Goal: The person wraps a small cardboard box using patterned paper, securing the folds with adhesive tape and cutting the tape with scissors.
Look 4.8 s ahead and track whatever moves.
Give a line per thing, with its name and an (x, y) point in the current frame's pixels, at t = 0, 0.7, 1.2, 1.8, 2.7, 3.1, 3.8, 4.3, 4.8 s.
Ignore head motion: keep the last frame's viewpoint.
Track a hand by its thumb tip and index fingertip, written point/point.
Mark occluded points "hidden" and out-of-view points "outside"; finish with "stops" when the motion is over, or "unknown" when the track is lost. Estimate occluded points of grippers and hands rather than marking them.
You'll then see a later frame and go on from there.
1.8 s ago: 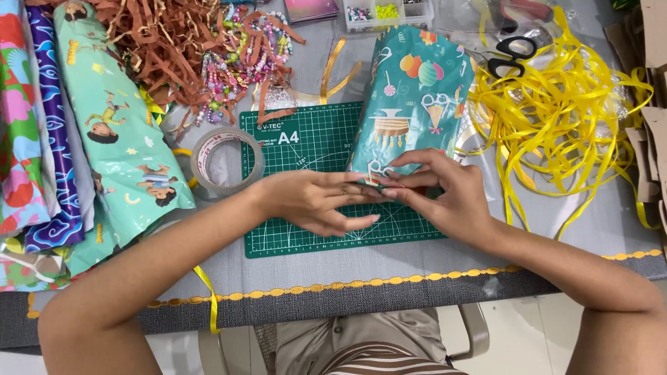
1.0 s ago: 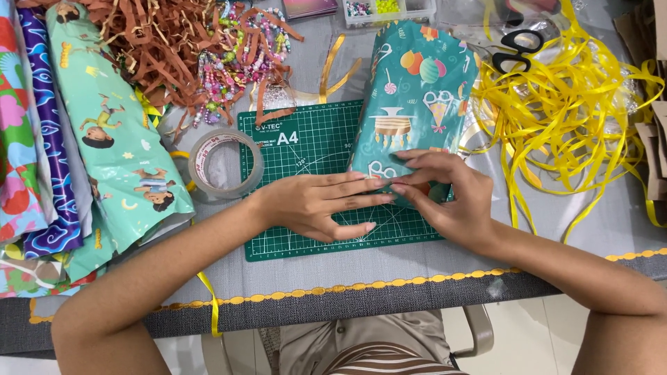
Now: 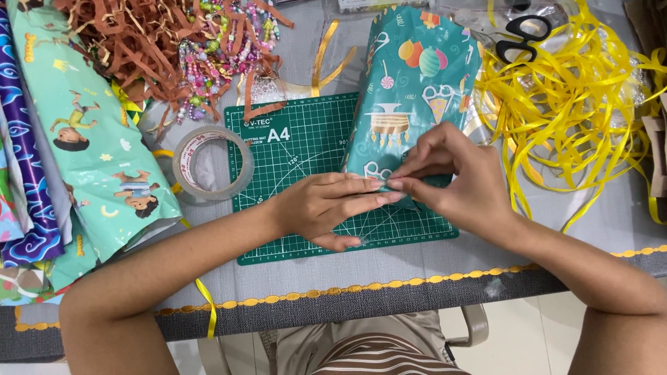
small piece of clear adhesive tape: hidden (371, 230) (378, 221) (384, 228) (397, 235) (427, 219) (416, 188) (417, 188) (412, 188)
left hand: (359, 243)/(384, 201) (370, 226)/(384, 188) (376, 219)/(393, 182) (380, 225)/(397, 172) (387, 240)/(392, 179) (379, 255)/(394, 178) (384, 183)/(400, 179) (396, 198)/(396, 172) (395, 200)/(393, 175)
right hand: (391, 184)/(418, 161) (392, 171)/(430, 139) (423, 160)/(429, 153) (384, 240)/(383, 217) (402, 234)/(417, 239) (435, 228)/(449, 231) (424, 179)/(433, 192) (419, 182)/(431, 193) (415, 186)/(423, 195)

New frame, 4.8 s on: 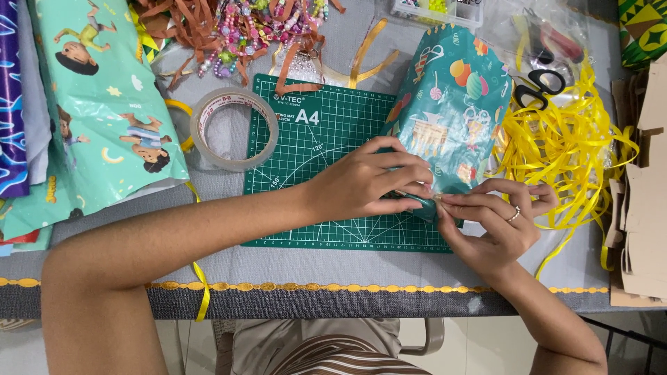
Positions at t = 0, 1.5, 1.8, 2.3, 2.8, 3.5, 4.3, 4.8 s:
small piece of clear adhesive tape: (438, 200) (448, 202) (475, 220) (482, 200) (442, 196) (436, 199) hidden hidden
left hand: (419, 208)/(427, 184) (423, 203)/(441, 172) (414, 191)/(435, 198) (420, 206)/(433, 193) (422, 207)/(432, 189) (421, 206)/(430, 188) (421, 207)/(433, 178) (421, 210)/(439, 183)
right hand: (442, 198)/(448, 208) (451, 202)/(462, 215) (485, 222)/(484, 240) (476, 207)/(470, 222) (451, 193)/(449, 197) (447, 205)/(439, 205) (448, 209)/(431, 198) (445, 209)/(436, 200)

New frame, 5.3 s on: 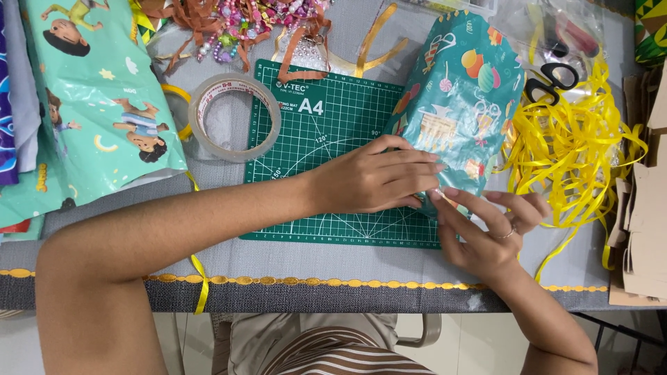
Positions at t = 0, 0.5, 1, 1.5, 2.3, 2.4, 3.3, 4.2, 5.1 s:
small piece of clear adhesive tape: hidden hidden hidden (445, 195) (449, 191) (449, 191) (474, 175) hidden hidden
left hand: (425, 204)/(443, 183) (425, 205)/(440, 185) (424, 205)/(439, 185) (427, 206)/(438, 186) (425, 206)/(436, 190) (425, 205)/(434, 191) (426, 204)/(441, 190) (432, 198)/(429, 195) (430, 198)/(440, 194)
right hand: (447, 203)/(436, 202) (456, 215)/(452, 189) (445, 202)/(447, 201) (452, 197)/(452, 192) (461, 193)/(458, 188) (462, 192)/(459, 187) (489, 176)/(491, 178) (443, 193)/(447, 192) (453, 182)/(459, 183)

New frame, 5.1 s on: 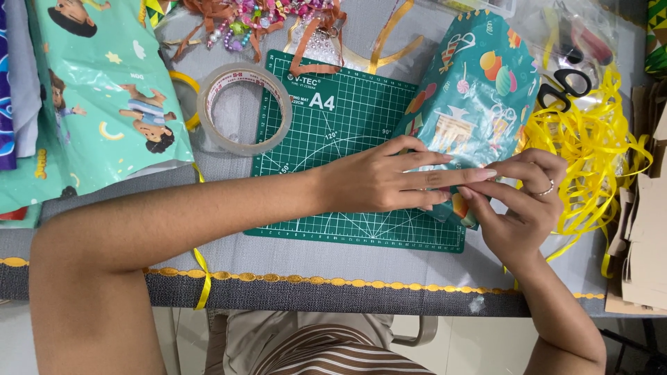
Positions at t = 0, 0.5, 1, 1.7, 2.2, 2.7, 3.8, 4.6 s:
left hand: (438, 196)/(448, 193) (437, 196)/(449, 195) (442, 194)/(435, 195) (445, 187)/(472, 182) (440, 198)/(461, 175) (445, 198)/(468, 174) (439, 213)/(453, 188) (435, 201)/(455, 192)
right hand: (462, 181)/(468, 182) (454, 189)/(455, 185) (453, 191)/(451, 193) (463, 194)/(459, 184) (530, 194)/(513, 200) (464, 215)/(461, 223) (501, 225)/(487, 214) (496, 195)/(491, 186)

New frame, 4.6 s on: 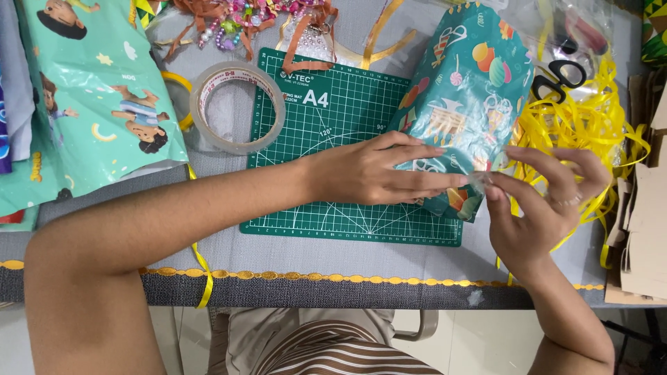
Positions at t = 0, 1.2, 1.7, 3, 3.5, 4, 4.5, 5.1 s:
cardboard box wrapped in teal patterned paper: (467, 110) (465, 108) (463, 109) (464, 108) (464, 108) (464, 112) (483, 125) (508, 128)
left hand: (431, 194)/(451, 184) (425, 190)/(443, 190) (428, 197)/(450, 187) (421, 186)/(430, 184) (412, 198)/(437, 187) (414, 203)/(435, 182) (410, 122)/(405, 63) (426, 190)/(451, 97)
right hand: (492, 186)/(486, 178) (458, 174)/(481, 190) (448, 179)/(461, 187) (456, 204)/(433, 180) (449, 212)/(438, 196) (441, 220)/(435, 198) (536, 187)/(588, 133) (442, 217)/(526, 187)

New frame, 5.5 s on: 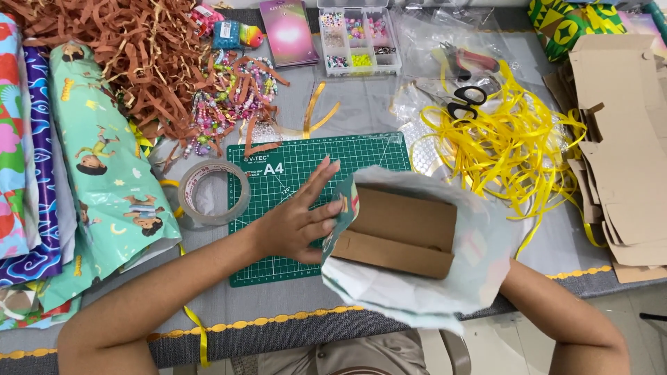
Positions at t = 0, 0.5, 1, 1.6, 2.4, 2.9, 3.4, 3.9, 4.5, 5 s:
cardboard box wrapped in teal patterned paper: (409, 242) (406, 255) (400, 272) (390, 286) (393, 281) (390, 257) (390, 267) (388, 269) (390, 264) (391, 279)
left hand: (343, 256)/(338, 227) (336, 261)/(344, 237) (332, 305)/(360, 270) (324, 314)/(361, 299) (342, 318)/(383, 287) (359, 302)/(369, 270) (354, 313)/(369, 280) (362, 314)/(367, 293) (358, 309)/(378, 282) (353, 312)/(386, 292)
right hand: (408, 253)/(410, 242) (391, 261)/(393, 257) (424, 269)/(429, 275) (422, 285)/(427, 299) (444, 322)/(410, 283) (406, 265)/(408, 273) (426, 286)/(407, 280) (437, 282)/(404, 282) (441, 280)/(404, 277) (420, 282)/(432, 291)

